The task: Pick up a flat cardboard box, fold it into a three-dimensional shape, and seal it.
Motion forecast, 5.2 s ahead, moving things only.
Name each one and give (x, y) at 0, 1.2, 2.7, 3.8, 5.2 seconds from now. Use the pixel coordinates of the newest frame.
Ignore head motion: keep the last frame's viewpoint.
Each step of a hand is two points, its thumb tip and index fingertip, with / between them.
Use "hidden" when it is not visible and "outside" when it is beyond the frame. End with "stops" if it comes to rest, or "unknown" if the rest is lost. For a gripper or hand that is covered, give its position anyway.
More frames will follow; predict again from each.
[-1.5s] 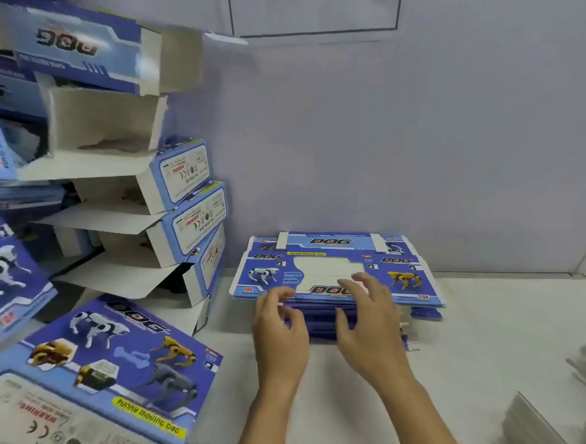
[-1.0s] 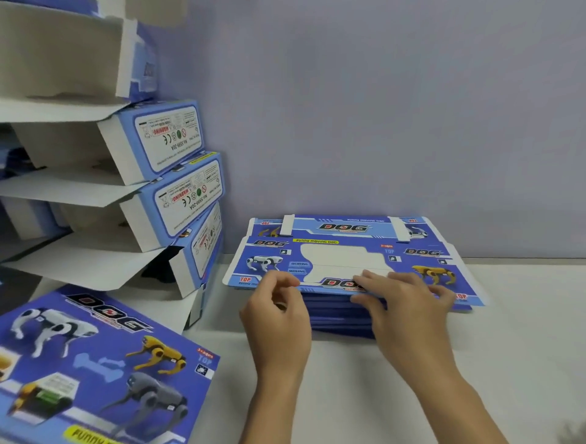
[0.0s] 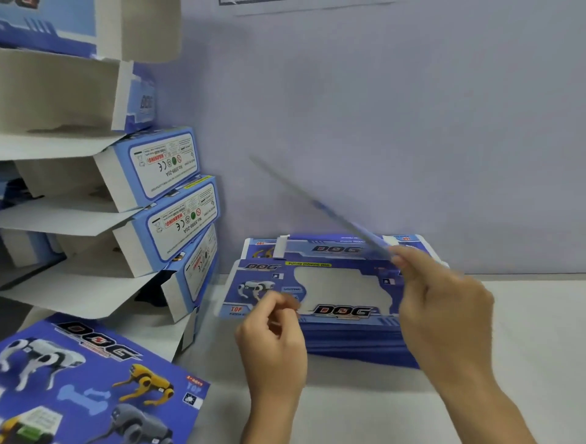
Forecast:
blue robot dog cardboard box: (334, 215) (335, 268) (333, 283) (377, 291) (358, 305)
left hand: (285, 309)/(304, 308) (295, 261)/(274, 238) (277, 254)/(323, 255) (308, 189)/(293, 134) (335, 198)/(331, 212)
right hand: (407, 264)/(393, 255) (385, 271)/(381, 264) (375, 263)/(374, 226) (439, 230)/(436, 168) (415, 218)/(401, 210)

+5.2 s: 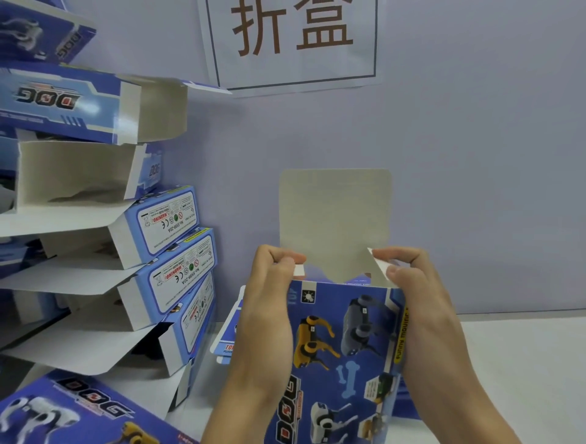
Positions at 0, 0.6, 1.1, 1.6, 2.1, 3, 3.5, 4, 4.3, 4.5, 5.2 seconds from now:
left hand: (312, 258)/(311, 268) (312, 263)/(325, 257) (282, 263)/(290, 230) (272, 257)/(287, 230) (271, 250)/(295, 228) (312, 288)/(303, 259) (317, 274)/(295, 241) (304, 253)/(302, 252) (312, 263)/(306, 246) (298, 275)/(305, 262) (301, 259)/(303, 252)
right hand: (385, 270)/(373, 262) (384, 266)/(361, 256) (393, 283)/(386, 225) (415, 246)/(398, 210) (385, 276)/(385, 240) (381, 290)/(361, 253) (354, 289)/(366, 242) (384, 274)/(368, 255) (383, 284)/(374, 261) (373, 267)/(372, 264) (373, 296)/(362, 256)

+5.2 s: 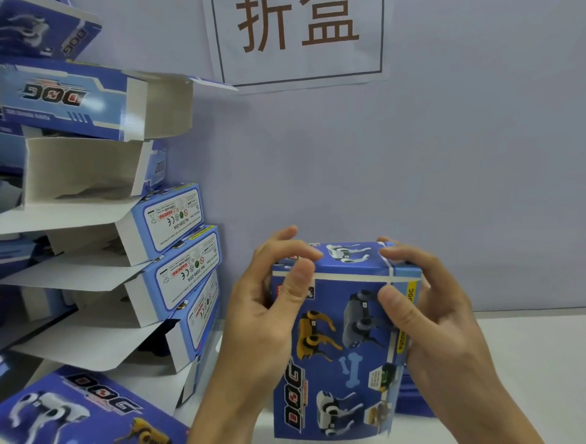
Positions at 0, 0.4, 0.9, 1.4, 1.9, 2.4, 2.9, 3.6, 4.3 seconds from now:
blue robot dog cardboard box: (342, 343) (337, 343) (289, 285) (301, 256) (342, 314) (314, 390) (315, 398) (323, 403) (327, 421)
left hand: (313, 255)/(314, 248) (334, 294)/(320, 277) (233, 241)/(215, 236) (221, 267)/(226, 262) (251, 244)/(238, 229) (295, 288)/(293, 286) (263, 321)/(273, 310) (263, 298)/(271, 331) (249, 317)/(254, 341)
right hand: (387, 292)/(372, 253) (380, 291)/(374, 275) (378, 275)/(344, 269) (309, 335)/(310, 288) (359, 339)/(351, 289) (347, 391)/(345, 315) (333, 389)/(322, 311) (359, 294)/(347, 281) (382, 319)/(401, 346)

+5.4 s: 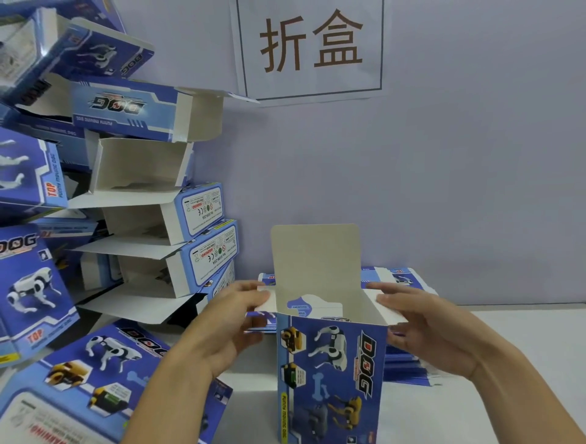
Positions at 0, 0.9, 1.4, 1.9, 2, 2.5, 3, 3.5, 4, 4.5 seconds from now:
blue robot dog cardboard box: (330, 366) (338, 375) (337, 377) (337, 380) (337, 382) (335, 375) (334, 373) (332, 369) (340, 364) (335, 299)
left hand: (267, 295)/(275, 291) (296, 237)/(289, 218) (280, 241)/(290, 234) (291, 246)/(299, 233) (290, 248)/(299, 234) (289, 248)/(294, 245) (289, 252)/(298, 244) (289, 274)/(262, 237) (292, 268)/(285, 298) (341, 323)/(316, 259)
right hand: (373, 302)/(362, 289) (353, 249)/(344, 260) (346, 245)/(340, 234) (351, 242)/(346, 229) (352, 244)/(346, 230) (348, 248)/(340, 240) (349, 246)/(338, 234) (352, 278)/(344, 250) (372, 283)/(359, 270) (401, 230)/(391, 214)

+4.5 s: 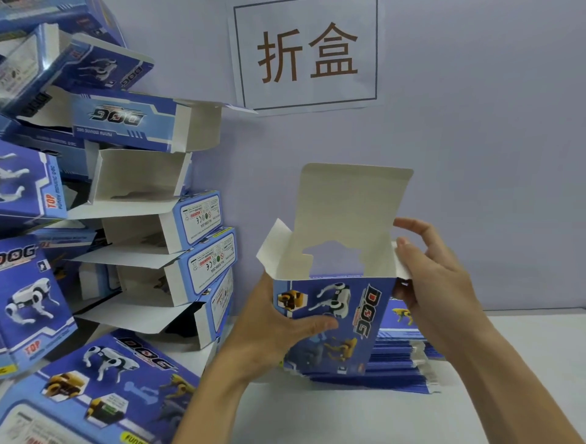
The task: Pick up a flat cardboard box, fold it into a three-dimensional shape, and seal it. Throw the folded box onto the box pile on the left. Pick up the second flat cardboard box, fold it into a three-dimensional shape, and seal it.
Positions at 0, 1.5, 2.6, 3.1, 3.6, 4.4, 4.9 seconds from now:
blue robot dog cardboard box: (331, 307) (361, 249) hidden hidden hidden hidden hidden
blue robot dog cardboard box: (398, 316) (398, 316) (398, 316) (339, 312) (352, 228) (323, 278) (325, 292)
left hand: (338, 331)/(313, 267) (318, 307)/(307, 253) (320, 342)/(303, 309) (307, 318)/(310, 305) (264, 262)/(247, 247) (280, 271)/(282, 255) (298, 264)/(296, 259)
right hand: (397, 238)/(386, 222) (461, 229)/(393, 234) (341, 330)/(341, 301) (350, 317)/(336, 298) (425, 246)/(410, 249) (368, 276)/(365, 251) (333, 278)/(356, 240)

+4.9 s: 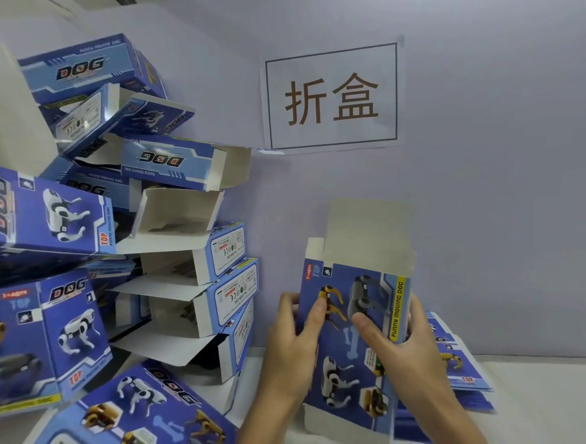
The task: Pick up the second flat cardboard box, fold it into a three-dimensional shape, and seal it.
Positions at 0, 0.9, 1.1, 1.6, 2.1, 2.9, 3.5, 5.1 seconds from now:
blue robot dog cardboard box: (355, 339) (359, 357) (350, 358) (344, 363) (358, 371) (354, 371) (354, 371) (342, 369)
left hand: (324, 302)/(320, 296) (319, 301)/(329, 295) (314, 288)/(309, 262) (322, 292)/(291, 249) (342, 284)/(321, 258) (299, 267)/(323, 263) (297, 282)/(317, 293) (275, 270)/(289, 259)
right hand: (359, 319)/(380, 280) (393, 305)/(392, 277) (382, 306)/(389, 276) (377, 301)/(390, 258) (388, 301)/(413, 257) (382, 302)/(394, 256) (387, 292)/(372, 282) (363, 313)/(390, 251)

